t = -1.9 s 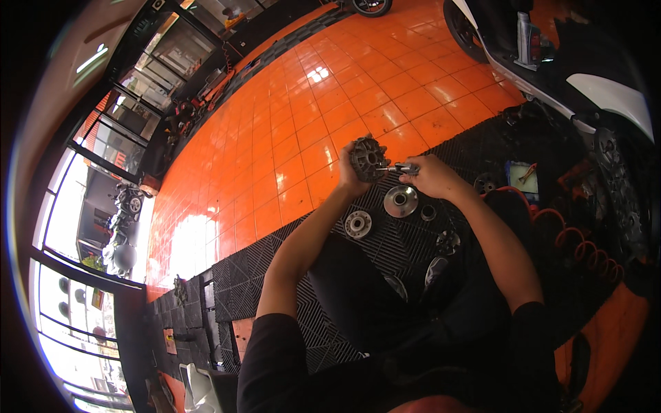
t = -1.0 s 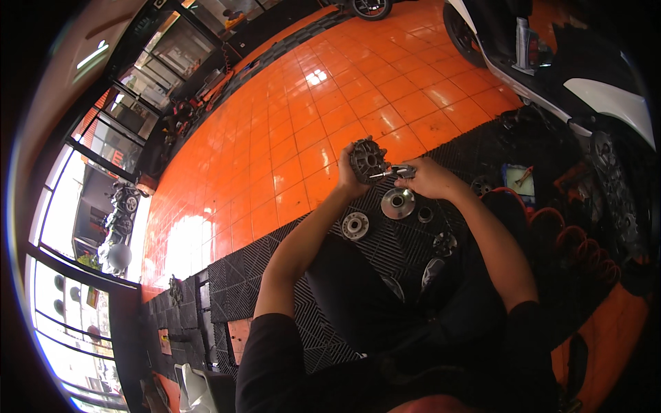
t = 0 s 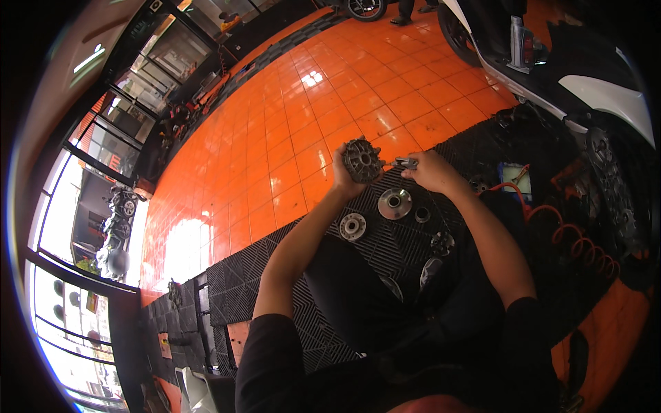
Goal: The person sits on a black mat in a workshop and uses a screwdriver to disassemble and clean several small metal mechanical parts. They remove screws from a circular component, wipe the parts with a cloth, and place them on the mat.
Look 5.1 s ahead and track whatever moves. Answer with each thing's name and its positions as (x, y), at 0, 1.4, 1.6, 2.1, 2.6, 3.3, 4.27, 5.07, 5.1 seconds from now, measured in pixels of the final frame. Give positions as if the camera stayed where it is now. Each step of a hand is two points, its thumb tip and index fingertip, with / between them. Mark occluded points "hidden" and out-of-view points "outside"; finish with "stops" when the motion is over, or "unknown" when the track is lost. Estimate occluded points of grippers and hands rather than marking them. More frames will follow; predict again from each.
finned metal variator pulley: (362, 160) (363, 161) (363, 160) (365, 162) (368, 165) (371, 166) stops
left hand: (343, 143)/(366, 139) (344, 142)/(368, 137) (344, 143)/(368, 137) (348, 144)/(370, 140) (353, 145)/(376, 144) (359, 146)/(382, 149) (360, 147)/(383, 151) (359, 148)/(382, 145) (359, 148)/(382, 145)
right hand: (403, 175)/(408, 165) (400, 168)/(407, 161) (404, 169)/(410, 163) (400, 165)/(408, 161) (401, 165)/(409, 162) (405, 167)/(414, 162) (398, 165)/(402, 160) (395, 176)/(398, 168) (393, 179)/(395, 169)

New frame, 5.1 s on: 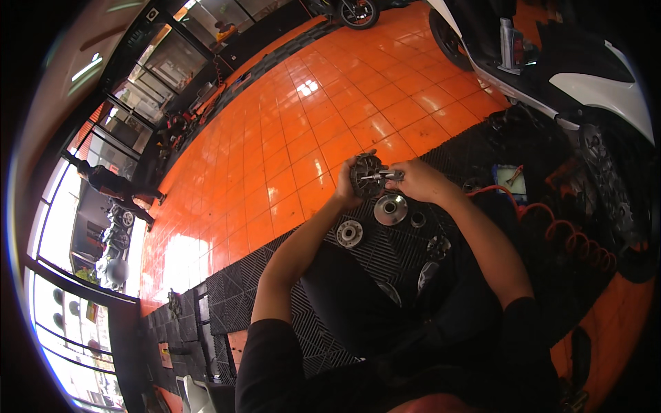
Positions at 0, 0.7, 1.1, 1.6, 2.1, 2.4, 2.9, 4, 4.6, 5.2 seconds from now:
finned metal variator pulley: (367, 176) (365, 176) (361, 174) (359, 172) (373, 176) (360, 178) (339, 163) (355, 162) (361, 163) (364, 159)
air blow gun with coiled red hose: (391, 176) (385, 181) (389, 180) (394, 183) (409, 166) (419, 153) (409, 163) (387, 176) (377, 182) (377, 183)
left hand: (353, 155)/(376, 152) (351, 156)/(373, 153) (347, 155)/(369, 151) (346, 153)/(364, 150) (368, 156)/(381, 154) (346, 156)/(377, 156) (314, 150)/(343, 137) (326, 150)/(349, 153) (329, 154)/(358, 153) (333, 149)/(356, 150)
right hand: (386, 185)/(388, 176) (384, 193)/(388, 184) (389, 188)/(392, 178) (398, 194)/(403, 187) (401, 181)/(401, 173) (412, 166)/(410, 157) (402, 178)/(403, 171) (397, 178)/(397, 173) (388, 181)/(387, 177) (388, 180)/(388, 173)

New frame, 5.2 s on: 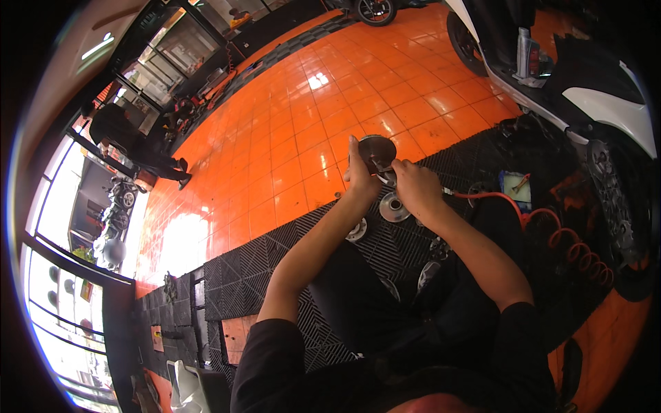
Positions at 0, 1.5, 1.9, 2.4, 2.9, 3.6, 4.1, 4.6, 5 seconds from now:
finned metal variator pulley: (376, 154) (364, 154) (349, 150) (362, 164) (369, 164) (367, 146) (399, 152) (492, 210) (554, 350)
air blow gun with coiled red hose: (387, 178) (382, 181) (400, 168) (422, 153) (425, 166) (426, 153) (442, 255) (563, 376) outside
left hand: (346, 141)/(369, 144) (330, 146)/(362, 146) (324, 136)/(339, 146) (354, 143)/(368, 136) (361, 143)/(378, 141) (342, 125)/(372, 125) (383, 124)/(405, 136) (480, 161)/(505, 181) (539, 366)/(566, 340)
right hand: (399, 176)/(400, 169) (398, 181)/(395, 171) (399, 173)/(403, 167) (414, 166)/(414, 157) (418, 177)/(425, 174) (425, 169)/(429, 160) (450, 261)/(449, 245) (563, 368)/(571, 366) (538, 408)/(543, 412)

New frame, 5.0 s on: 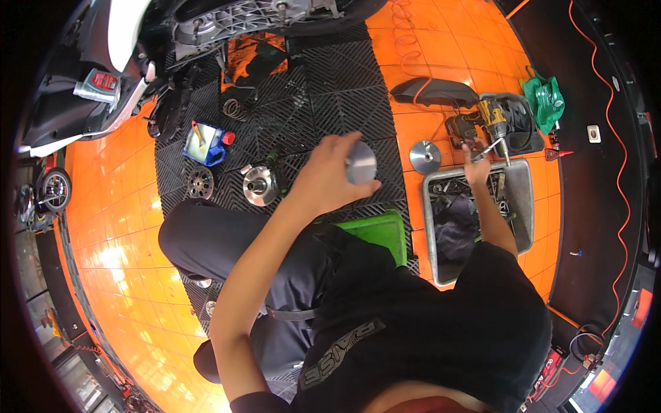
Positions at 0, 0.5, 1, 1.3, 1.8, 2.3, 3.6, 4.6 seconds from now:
finned metal variator pulley: (358, 163) (393, 179) (399, 178) (401, 177) (412, 168) (412, 162) (422, 159) hidden
air blow gun with coiled red hose: (479, 155) (475, 157) (474, 161) (476, 163) (477, 162) (477, 162) (471, 132) (168, 228)
small metal collar sleeve: (210, 254) (210, 254) (210, 254) (210, 254) (210, 254) (210, 254) (210, 254) (197, 235)
left hand: (373, 187)/(358, 135) (399, 196)/(402, 169) (410, 196)/(411, 173) (408, 193)/(412, 174) (412, 179)/(421, 152) (417, 174)/(398, 151) outside/(527, 358) (200, 226)/(199, 227)
right hand: (464, 146)/(475, 138) (463, 148)/(471, 142) (465, 151)/(474, 143) (467, 151)/(475, 146) (466, 151)/(475, 146) (466, 151)/(476, 145) (430, 115)/(437, 105) (171, 230)/(163, 226)

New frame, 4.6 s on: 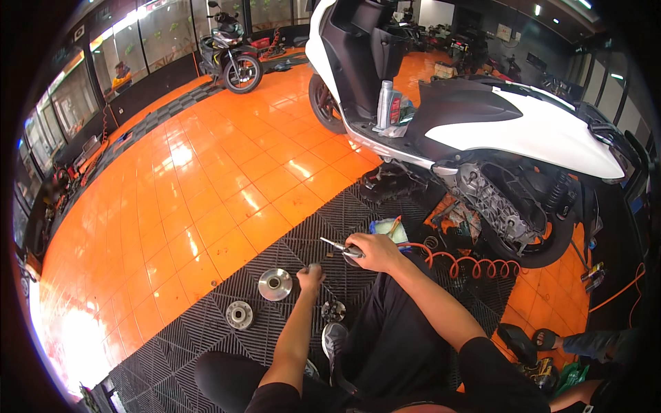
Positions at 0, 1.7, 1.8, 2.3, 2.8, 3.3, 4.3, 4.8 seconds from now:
small metal collar sleeve: (314, 269) (309, 235) (310, 235) (318, 235) (313, 232) (309, 227) (325, 221) (313, 221)
left hand: (318, 267)/(314, 266) (303, 234)/(324, 226) (304, 234)/(325, 227) (313, 231)/(325, 227) (306, 224)/(321, 227) (304, 223)/(308, 219) (320, 222)/(325, 213) (325, 225)/(312, 214)

